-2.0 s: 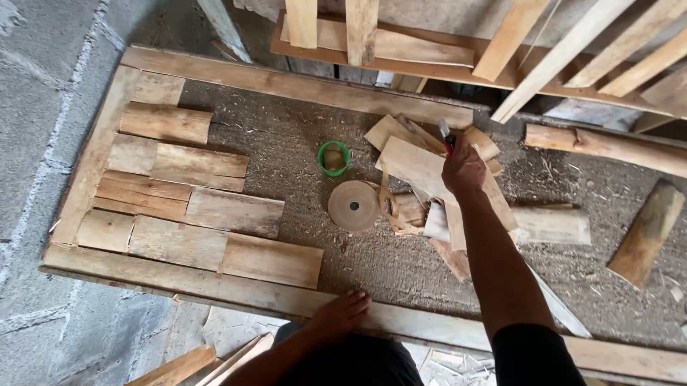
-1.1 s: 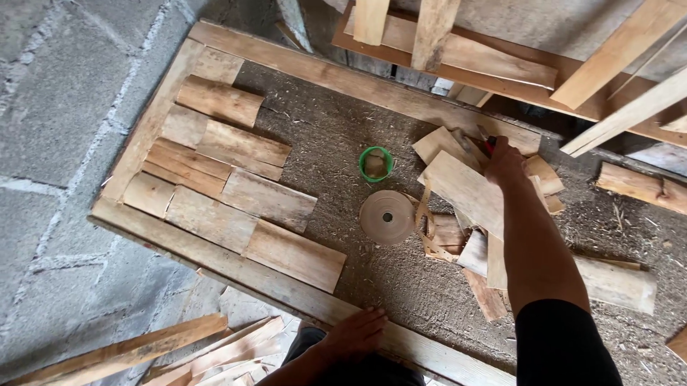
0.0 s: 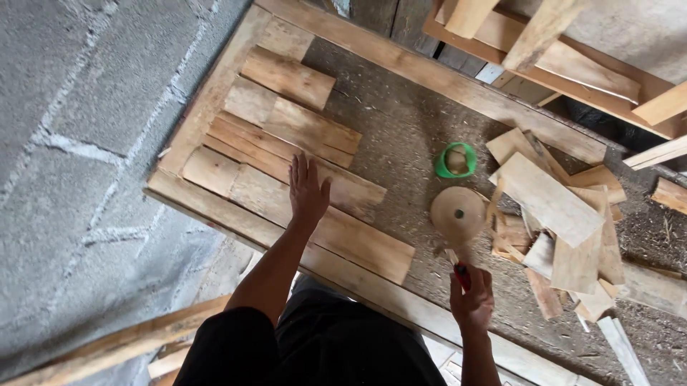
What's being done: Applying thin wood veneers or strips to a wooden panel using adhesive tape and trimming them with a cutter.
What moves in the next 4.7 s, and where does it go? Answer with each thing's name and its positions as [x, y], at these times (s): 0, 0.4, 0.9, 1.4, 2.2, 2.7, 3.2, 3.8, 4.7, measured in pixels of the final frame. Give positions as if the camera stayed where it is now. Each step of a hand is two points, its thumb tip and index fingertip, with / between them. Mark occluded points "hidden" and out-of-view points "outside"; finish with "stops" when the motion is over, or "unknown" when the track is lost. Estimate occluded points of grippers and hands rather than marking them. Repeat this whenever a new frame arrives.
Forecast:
red utility cutter: [459, 271] [436, 273] [427, 267] [442, 265] [562, 228] [568, 218] [544, 212] [361, 213] [341, 102]
pale rectangular veneer sheet: [547, 198] [547, 198] [547, 198] [547, 198] [547, 198] [557, 202] [533, 163] [344, 204] [354, 204]
left hand: [329, 179]/[314, 158] [301, 143]/[279, 118] [301, 146]/[283, 117] [301, 150]/[286, 123] [335, 236]/[328, 206] [319, 239]/[310, 212] [284, 186]/[273, 161] [253, 100]/[247, 77] [252, 93]/[246, 70]
right hand: [453, 274]/[462, 262] [430, 276]/[441, 268] [422, 271]/[431, 263] [432, 266]/[446, 261] [546, 240]/[590, 216] [553, 235]/[592, 198] [490, 207]/[536, 188] [353, 217]/[375, 183] [329, 104]/[340, 112]

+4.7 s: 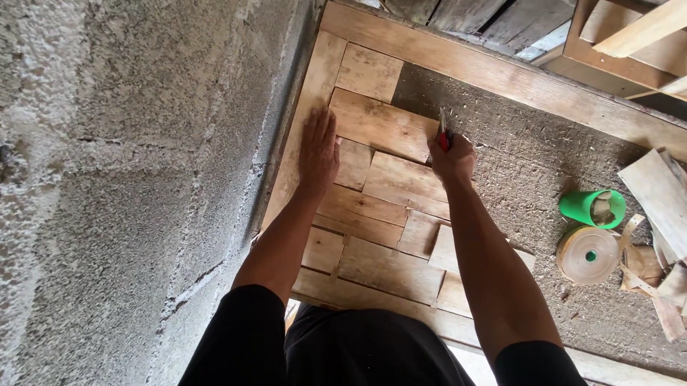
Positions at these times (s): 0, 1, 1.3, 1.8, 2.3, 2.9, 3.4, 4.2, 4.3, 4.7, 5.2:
red utility cutter: [444, 136] [445, 137] [443, 138] [440, 137] [436, 138] [436, 138] [461, 163] [484, 198] stops
left hand: [338, 138]/[332, 112] [339, 137]/[333, 112] [339, 138]/[338, 114] [343, 134]/[338, 112] [383, 132]/[355, 104] [391, 146]/[350, 103] [393, 147]/[354, 105] [384, 172]/[357, 110] [380, 172]/[357, 111] [380, 167]/[355, 110] [379, 166]/[354, 111]
right hand: [430, 139]/[442, 146] [430, 142]/[434, 148] [429, 142]/[435, 148] [426, 143]/[435, 148] [423, 144]/[435, 146] [423, 144]/[433, 147] [452, 168]/[462, 168] [465, 199]/[477, 202] stops

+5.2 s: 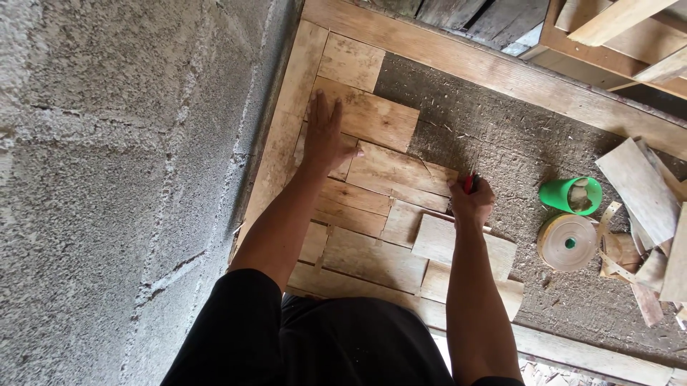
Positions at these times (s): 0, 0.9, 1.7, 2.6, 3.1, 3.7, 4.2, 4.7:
red utility cutter: [469, 183] [486, 272] [612, 332] [671, 312] [683, 309] [656, 299] [678, 322] [570, 298]
small reddish veneer piece: [647, 303] [647, 303] [647, 303] [647, 303] [635, 311] [620, 295] [634, 315] [634, 315]
left hand: [362, 152]/[336, 96] [364, 130]/[340, 100] [488, 290]/[478, 258] [508, 326]/[500, 298] [511, 328]/[503, 299] [510, 329]/[503, 299] [506, 329]/[501, 300] [502, 329]/[497, 299]
right hand: [450, 181]/[461, 184] [475, 276]/[487, 268] [601, 322]/[603, 321] [664, 318]/[669, 307] [671, 305]/[685, 297] [641, 297]/[655, 306] [661, 316]/[670, 320] [559, 298]/[570, 298]

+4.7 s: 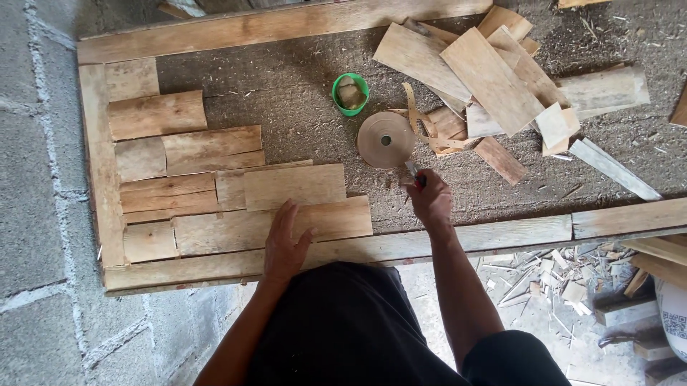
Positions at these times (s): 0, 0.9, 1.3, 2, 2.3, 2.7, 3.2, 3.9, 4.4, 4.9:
red utility cutter: [416, 178] [442, 166] [428, 188] [437, 173] [434, 171] [431, 170] [467, 208] [423, 220] stops
brown paper tape strip: [413, 110] [413, 110] [422, 162] [412, 181] [414, 183] [411, 194] [412, 160] [416, 161] [416, 160] [423, 155]
left hand: [313, 229]/[295, 205] [285, 238]/[274, 219] [339, 216]/[339, 200] [400, 200]/[395, 196] [403, 205]/[397, 201] [411, 213]/[416, 207] [403, 211]/[411, 194] [400, 215]/[413, 198] [402, 213]/[414, 196] [405, 205]/[421, 191]
right hand: [405, 183]/[419, 178] [429, 161]/[431, 158] [422, 187]/[417, 183] [431, 175]/[429, 171] [431, 173]/[429, 170] [427, 171]/[429, 166] [460, 202]/[466, 194] [434, 223]/[424, 212] stops

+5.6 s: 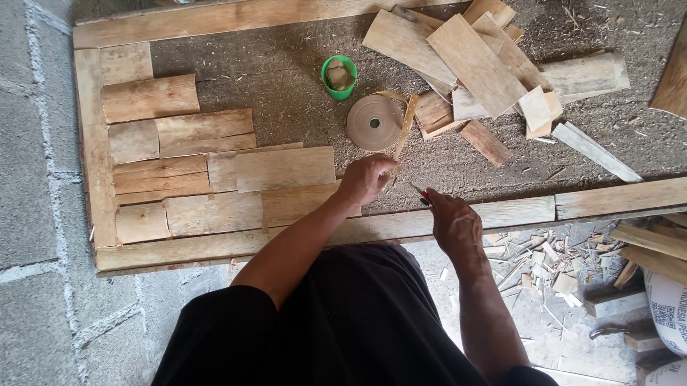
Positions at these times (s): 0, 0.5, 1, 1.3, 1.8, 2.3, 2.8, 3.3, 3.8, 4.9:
red utility cutter: [423, 195] [424, 191] [412, 190] [406, 190] [402, 190] [403, 187] [401, 188] [400, 188] [398, 188] [416, 188]
brown paper tape strip: [406, 131] [403, 130] [401, 141] stops
left hand: [389, 176]/[398, 168] [386, 167]/[393, 166] [385, 186]/[395, 169] [385, 191]/[396, 171] [386, 183]/[396, 171] [380, 183]/[388, 168] [383, 184]/[391, 168] [384, 185]/[392, 168] [389, 185]/[397, 167] [379, 170]/[388, 167]
right hand: [432, 203]/[429, 191] [433, 199]/[429, 186] [422, 196]/[415, 182] [415, 195]/[408, 182] [412, 193]/[404, 182] [414, 192]/[406, 179] [411, 192]/[402, 180] [411, 192]/[402, 179] [409, 191]/[399, 184] [428, 194]/[420, 183]

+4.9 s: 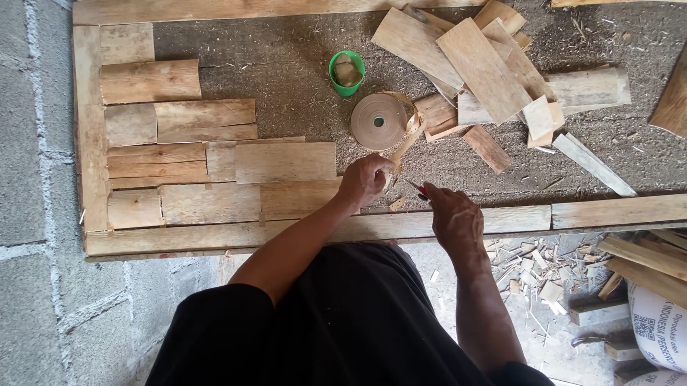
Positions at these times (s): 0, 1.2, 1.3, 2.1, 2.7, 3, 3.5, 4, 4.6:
red utility cutter: [420, 191] [416, 188] [414, 187] [408, 184] [407, 183] [405, 181] [411, 187] [423, 189] [421, 186]
left hand: [383, 171]/[392, 168] [385, 175]/[390, 164] [388, 178]/[390, 167] [388, 181]/[397, 164] [389, 181]/[397, 165] [390, 181]/[397, 164] [394, 181]/[401, 163] [388, 169]/[393, 163] [390, 169]/[394, 161]
right hand: [432, 198]/[424, 186] [426, 194]/[421, 181] [424, 193]/[420, 181] [419, 189]/[410, 176] [418, 187]/[409, 174] [421, 187]/[408, 174] [424, 190]/[416, 185] [437, 195]/[429, 184] [433, 192]/[427, 179]

